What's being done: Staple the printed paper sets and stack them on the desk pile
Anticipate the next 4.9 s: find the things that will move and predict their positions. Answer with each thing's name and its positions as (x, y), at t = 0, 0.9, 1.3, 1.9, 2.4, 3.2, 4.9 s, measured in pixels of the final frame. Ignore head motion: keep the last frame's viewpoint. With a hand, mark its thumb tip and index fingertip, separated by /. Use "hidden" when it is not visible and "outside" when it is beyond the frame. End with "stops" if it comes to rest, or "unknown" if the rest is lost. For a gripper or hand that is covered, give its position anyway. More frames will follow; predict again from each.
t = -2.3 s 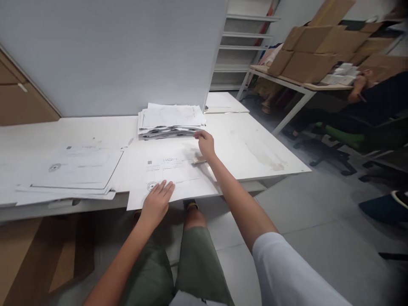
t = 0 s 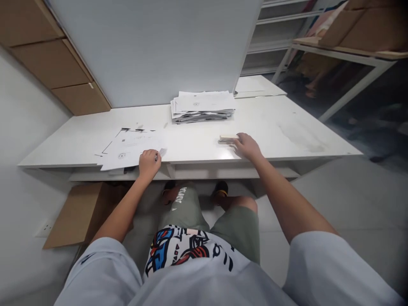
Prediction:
cream stapler: (228, 140) (229, 137) (227, 140) (225, 141) (228, 135) (237, 128) (230, 131)
paper set with round seal: (133, 149) (202, 136) (198, 138) (195, 138) (196, 142) (203, 79) hidden
paper set with black border: hidden (132, 139) (132, 139) (132, 139) (132, 139) (132, 139) (145, 146)
left hand: (158, 154)/(159, 155) (227, 159)/(231, 150) (221, 157)/(231, 147) (218, 160)/(227, 149) (194, 161)/(202, 150) (204, 98)/(208, 91) (157, 168)/(162, 168)
right hand: (233, 139)/(234, 136) (236, 143)/(227, 135) (235, 144)/(227, 138) (229, 141)/(226, 142) (230, 139)/(230, 133) (238, 135)/(236, 134) unknown

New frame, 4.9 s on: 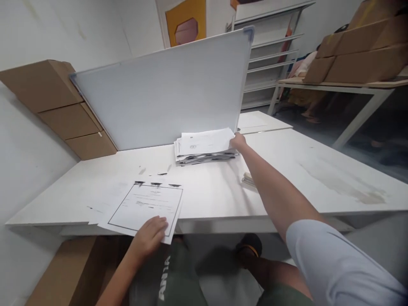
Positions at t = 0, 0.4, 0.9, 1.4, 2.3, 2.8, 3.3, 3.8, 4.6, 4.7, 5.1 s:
cream stapler: (249, 180) (249, 180) (251, 185) (253, 181) (243, 177) (243, 179) (236, 178) (238, 178) (242, 176) stops
paper set with black border: (147, 208) (149, 210) (194, 194) (209, 182) (201, 179) (198, 179) (197, 178) (199, 172) (208, 170) (180, 155) (206, 125)
left hand: (161, 232)/(169, 232) (159, 236)/(176, 219) (222, 210)/(229, 199) (243, 197)/(248, 189) (238, 193)/(245, 184) (237, 193)/(236, 173) (233, 192)/(230, 175) (235, 193)/(229, 177) (189, 185)/(192, 170) (168, 162)/(161, 150) (217, 142)/(224, 131)

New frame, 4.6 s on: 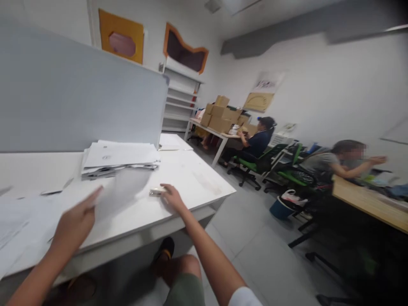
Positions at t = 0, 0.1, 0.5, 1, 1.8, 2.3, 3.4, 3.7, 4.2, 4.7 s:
cream stapler: (157, 192) (159, 193) (159, 194) (163, 198) (164, 199) (163, 200) (161, 193) (167, 191) (166, 193) (167, 195)
paper set with black border: (121, 189) (85, 172) (129, 143) (126, 164) (130, 162) stops
paper set with printed table: (16, 229) (16, 229) (16, 229) (16, 229) outside (51, 255) (119, 208) stops
left hand: (94, 211)/(103, 190) (62, 182)/(52, 164) (139, 160)/(147, 152) (131, 172)/(134, 161) outside (135, 215)/(133, 216) (161, 209)/(160, 212) (157, 204)/(157, 207) (158, 205)/(158, 208) (161, 210)/(160, 214)
right hand: (163, 195)/(159, 187) (164, 194)/(161, 187) (164, 194)/(161, 187) (165, 199)/(164, 195) (165, 204)/(164, 197) (167, 199)/(166, 196) (166, 190)/(165, 191) (174, 190)/(170, 192) (174, 191)/(172, 195) (175, 191)/(172, 197)

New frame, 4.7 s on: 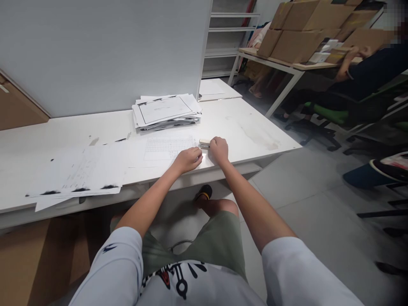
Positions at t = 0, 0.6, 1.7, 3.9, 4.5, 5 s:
cream stapler: (205, 144) (204, 144) hidden (196, 148) (200, 145) (203, 145)
paper set with printed table: (166, 150) (167, 151) (166, 152) (178, 172) stops
left hand: (201, 156)/(199, 159) (202, 156)/(200, 159) (198, 146)/(199, 137) (151, 204)/(137, 199) stops
right hand: (214, 140)/(210, 146) (212, 141)/(206, 145) (195, 151)/(191, 141) (194, 149)/(194, 152) (202, 148)/(200, 151) (206, 152)/(204, 154)

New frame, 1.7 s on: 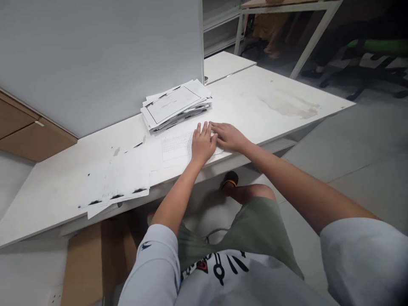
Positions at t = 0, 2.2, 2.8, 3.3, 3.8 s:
cream stapler: hidden (213, 136) (217, 133) (220, 132) (220, 132)
paper set with printed table: (182, 147) (199, 165) stops
left hand: (215, 134)/(213, 124) (178, 199)/(164, 196) (175, 199)/(166, 197) (176, 199)/(167, 196) (177, 200)/(169, 196)
right hand: (212, 139)/(206, 130) (211, 138)/(212, 141) (220, 135)/(218, 138) (225, 138)/(223, 141) (228, 140)/(227, 144)

